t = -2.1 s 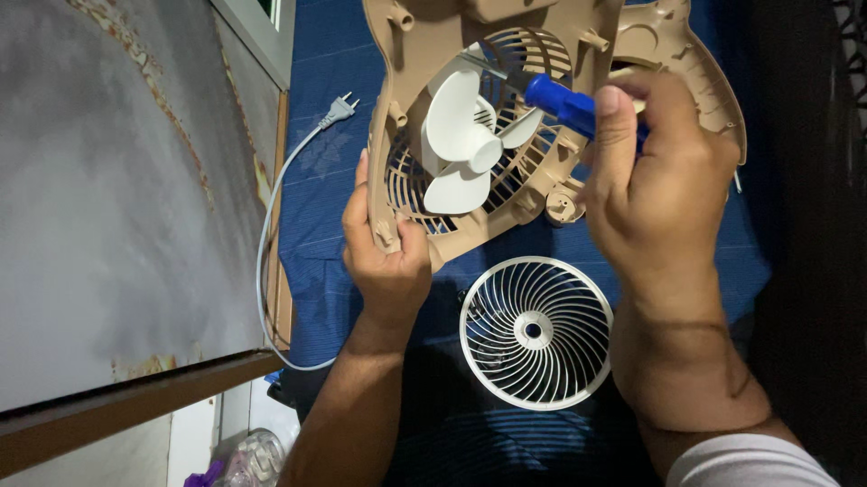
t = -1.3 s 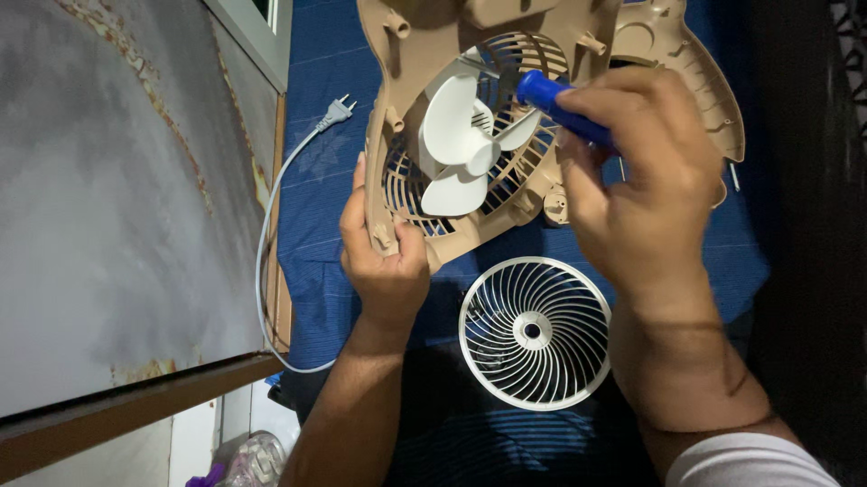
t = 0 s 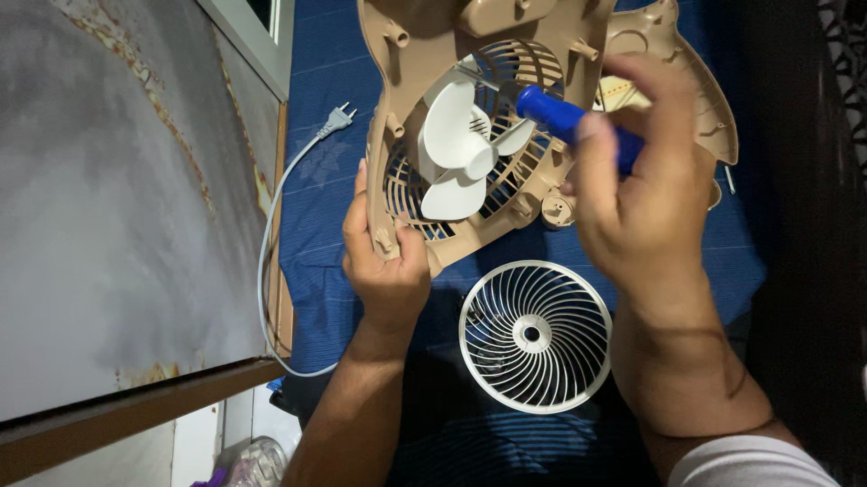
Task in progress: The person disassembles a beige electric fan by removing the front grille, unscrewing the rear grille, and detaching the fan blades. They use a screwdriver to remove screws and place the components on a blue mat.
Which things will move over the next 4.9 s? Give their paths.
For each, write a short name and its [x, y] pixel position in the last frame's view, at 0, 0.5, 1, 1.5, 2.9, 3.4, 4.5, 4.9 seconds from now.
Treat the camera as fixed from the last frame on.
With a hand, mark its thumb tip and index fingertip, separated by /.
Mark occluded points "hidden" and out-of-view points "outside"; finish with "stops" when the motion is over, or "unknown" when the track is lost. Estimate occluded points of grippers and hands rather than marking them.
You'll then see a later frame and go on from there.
beige fan housing with white blades: [474, 134] [468, 128] [471, 130] [476, 135] [476, 135] [399, 106] [410, 163] [413, 165]
blue-handled screwdriver: [547, 111] [537, 113] [541, 119] [576, 125] [579, 178] [558, 191] [469, 201] [453, 215]
left hand: [399, 224]/[364, 182] [396, 221]/[359, 176] [398, 223]/[361, 178] [395, 223]/[364, 183] [393, 215]/[361, 180] [354, 204]/[312, 167] [313, 218]/[303, 166] [301, 210]/[283, 165]
right hand: [585, 124]/[620, 69] [592, 118]/[590, 81] [552, 144]/[573, 98] [584, 160]/[599, 120] [593, 204]/[595, 164] [571, 216]/[575, 182] [475, 208]/[500, 148] [459, 222]/[481, 161]

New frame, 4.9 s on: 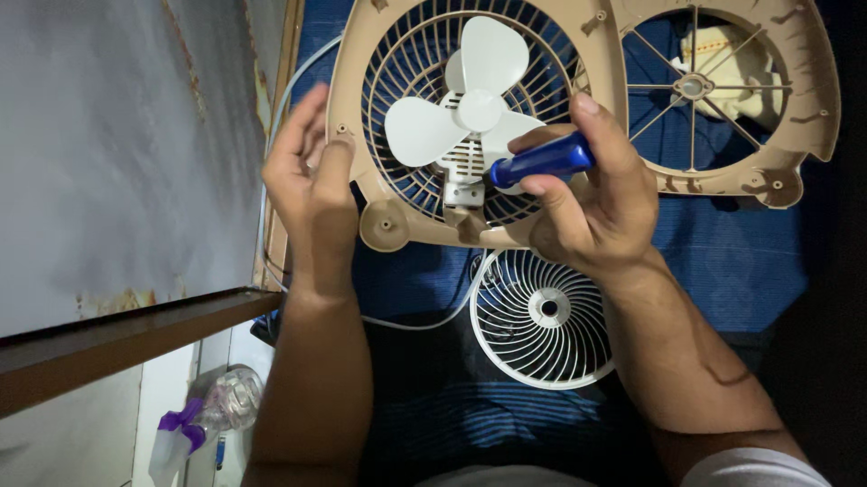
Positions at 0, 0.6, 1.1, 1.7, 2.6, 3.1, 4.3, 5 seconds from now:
blue-handled screwdriver: [522, 166] [484, 188] [488, 211] [487, 210] [470, 206] [486, 213] [477, 203] [469, 213]
left hand: [338, 136]/[322, 79] [473, 208]/[456, 147] [495, 223]/[513, 191] [512, 236]/[499, 186] [459, 206]/[484, 178] [459, 208]/[501, 184] [461, 205]/[466, 175] [475, 194]/[466, 150]
right hand: [523, 176]/[577, 104] [468, 203]/[486, 152] [486, 227]/[487, 160] [522, 174]/[516, 128] [544, 166]/[552, 136] [561, 146]/[574, 126] [456, 237]/[499, 172] [448, 211]/[465, 192]

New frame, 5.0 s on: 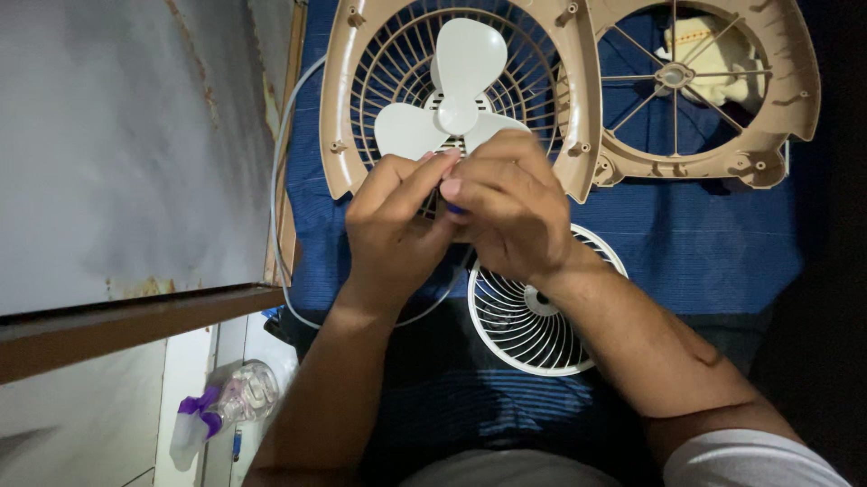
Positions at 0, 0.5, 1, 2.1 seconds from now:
left hand: [463, 188]/[451, 144] [468, 203]/[462, 151] [472, 201]/[452, 165] [470, 218]/[454, 176]
right hand: [435, 204]/[446, 184] [429, 209]/[437, 186] [423, 221]/[432, 179] [432, 245]/[441, 192]

